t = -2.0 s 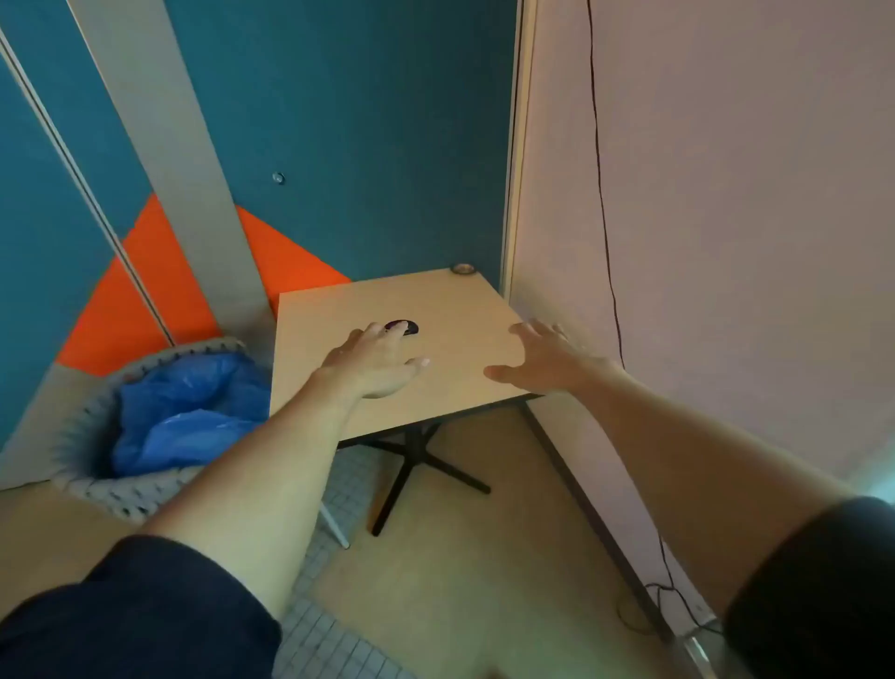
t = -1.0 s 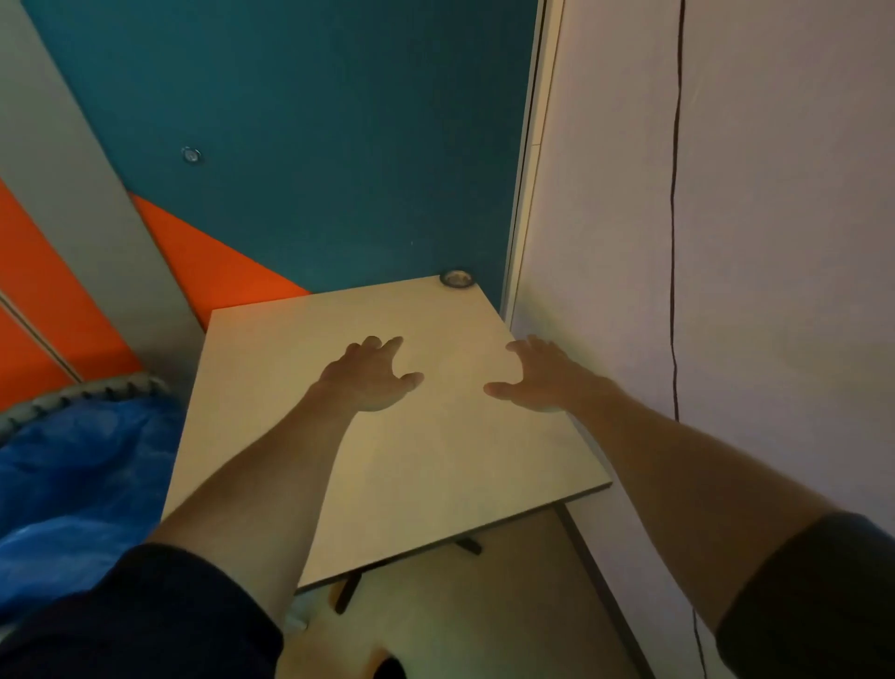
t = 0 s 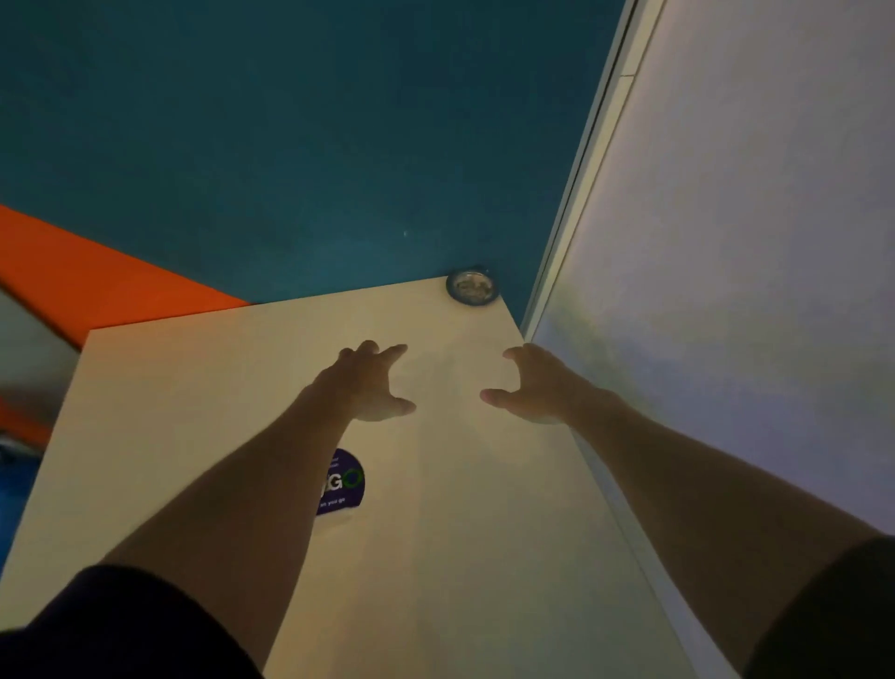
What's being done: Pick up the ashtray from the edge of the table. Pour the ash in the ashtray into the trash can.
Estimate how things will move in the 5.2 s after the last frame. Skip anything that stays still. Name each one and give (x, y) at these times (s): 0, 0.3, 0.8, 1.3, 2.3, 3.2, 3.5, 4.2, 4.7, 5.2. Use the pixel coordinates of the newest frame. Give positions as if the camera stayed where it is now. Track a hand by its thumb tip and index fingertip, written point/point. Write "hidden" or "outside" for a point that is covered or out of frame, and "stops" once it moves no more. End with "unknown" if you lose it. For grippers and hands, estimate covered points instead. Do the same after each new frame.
round metal ashtray: (473, 287) (473, 287) (473, 287) (473, 284) (475, 269) (431, 236) (367, 246) (29, 346) outside outside
left hand: (413, 406)/(403, 342) (435, 369)/(423, 318) (445, 336)/(429, 303) (454, 322)/(440, 296) (444, 267)/(437, 271) (392, 244)/(396, 240) (320, 257)/(326, 253) outside outside outside
right hand: (479, 394)/(506, 350) (484, 339)/(504, 316) (487, 303)/(501, 296) (493, 295)/(494, 298) (498, 280)/(501, 277) (467, 246)/(466, 244) (410, 253)/(409, 248) (110, 337)/(94, 335) outside outside

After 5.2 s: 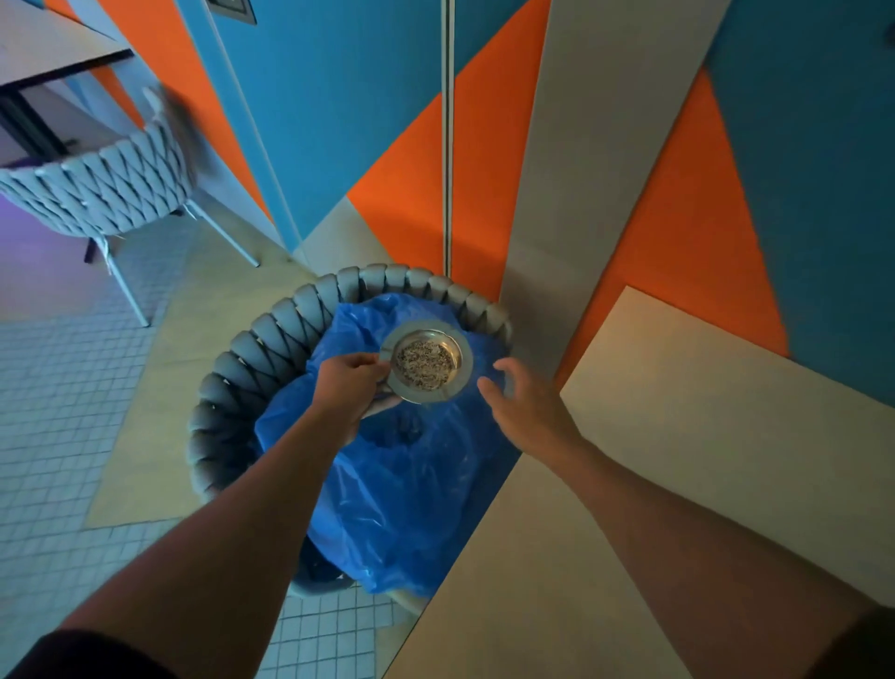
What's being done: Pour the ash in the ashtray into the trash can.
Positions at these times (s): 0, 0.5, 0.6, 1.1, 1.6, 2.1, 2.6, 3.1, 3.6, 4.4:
round metal ashtray: (427, 361) (407, 374) (407, 377) (398, 376) (388, 367) (391, 367) (391, 369) (393, 366) (394, 379) (399, 367)
left hand: (387, 366)/(393, 366) (377, 384)/(381, 383) (377, 388)/(380, 387) (373, 388)/(372, 385) (370, 377)/(374, 377) (376, 377)/(373, 386) (379, 382)/(378, 385) (378, 382)/(379, 384) (381, 388)/(383, 392) (385, 383)/(385, 386)
right hand: (481, 378)/(492, 369) (466, 447)/(476, 444) stops

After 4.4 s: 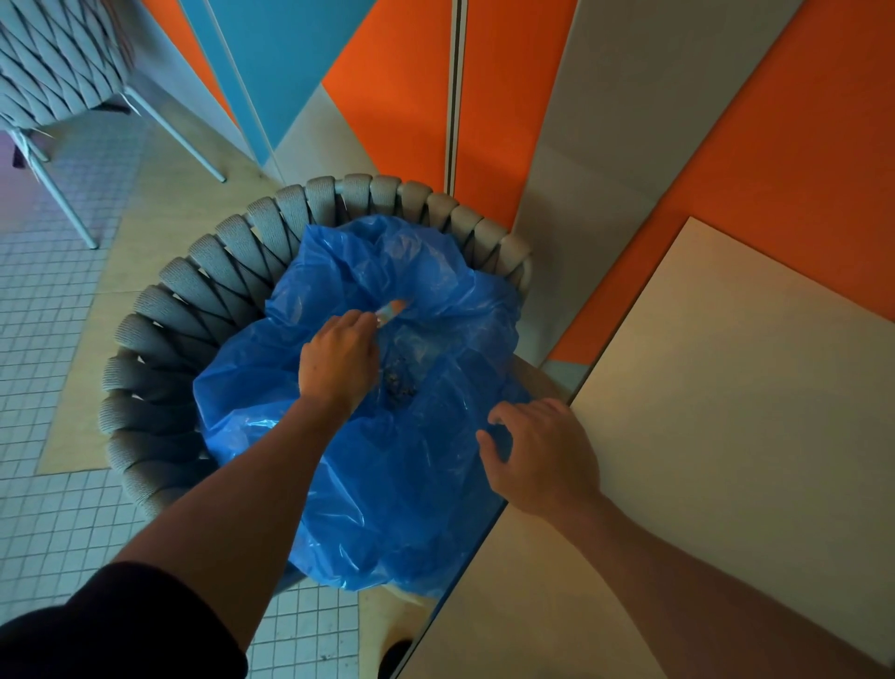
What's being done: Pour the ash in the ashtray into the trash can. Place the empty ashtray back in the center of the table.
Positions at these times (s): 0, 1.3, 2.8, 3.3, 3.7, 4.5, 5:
round metal ashtray: (385, 315) (370, 341) (659, 548) outside outside outside outside
left hand: (366, 336)/(366, 339) (345, 355)/(342, 353) (578, 534)/(600, 546) outside outside outside outside
right hand: (479, 429)/(491, 425) (480, 429)/(493, 426) (711, 580)/(708, 584) outside outside outside outside

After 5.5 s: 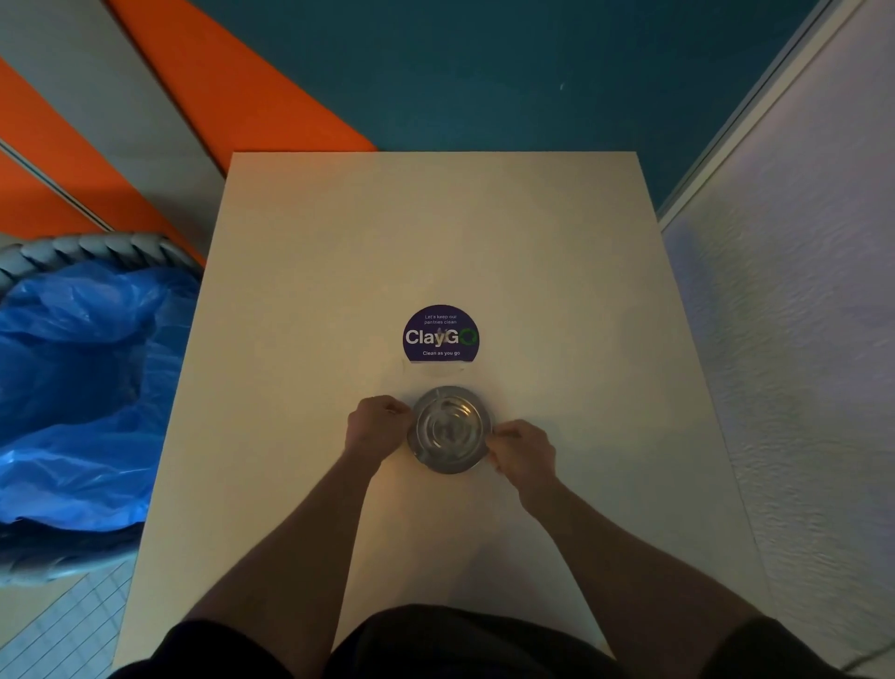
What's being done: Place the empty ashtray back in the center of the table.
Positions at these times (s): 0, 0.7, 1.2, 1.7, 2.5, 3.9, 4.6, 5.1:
round metal ashtray: (450, 428) (454, 431) (451, 431) (450, 431) (450, 422) (443, 334) stops
left hand: (411, 413)/(414, 415) (411, 429)/(412, 430) (409, 431)/(412, 431) (408, 436)/(412, 433) (410, 427)/(411, 420) (406, 337)/(405, 331) stops
right hand: (486, 436)/(489, 436) (497, 435)/(492, 429) (493, 437)/(487, 430) (492, 434)/(487, 428) (488, 426)/(485, 423) (480, 341)/(473, 340) stops

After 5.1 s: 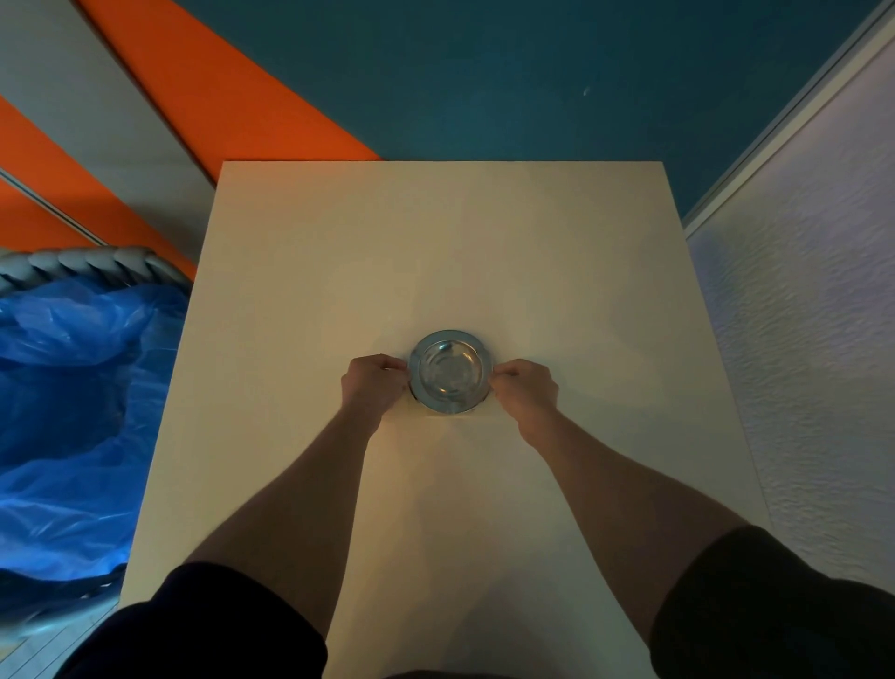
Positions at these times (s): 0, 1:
left hand: (408, 375)/(410, 370) (395, 405)/(387, 362)
right hand: (496, 378)/(487, 375) (493, 415)/(502, 366)

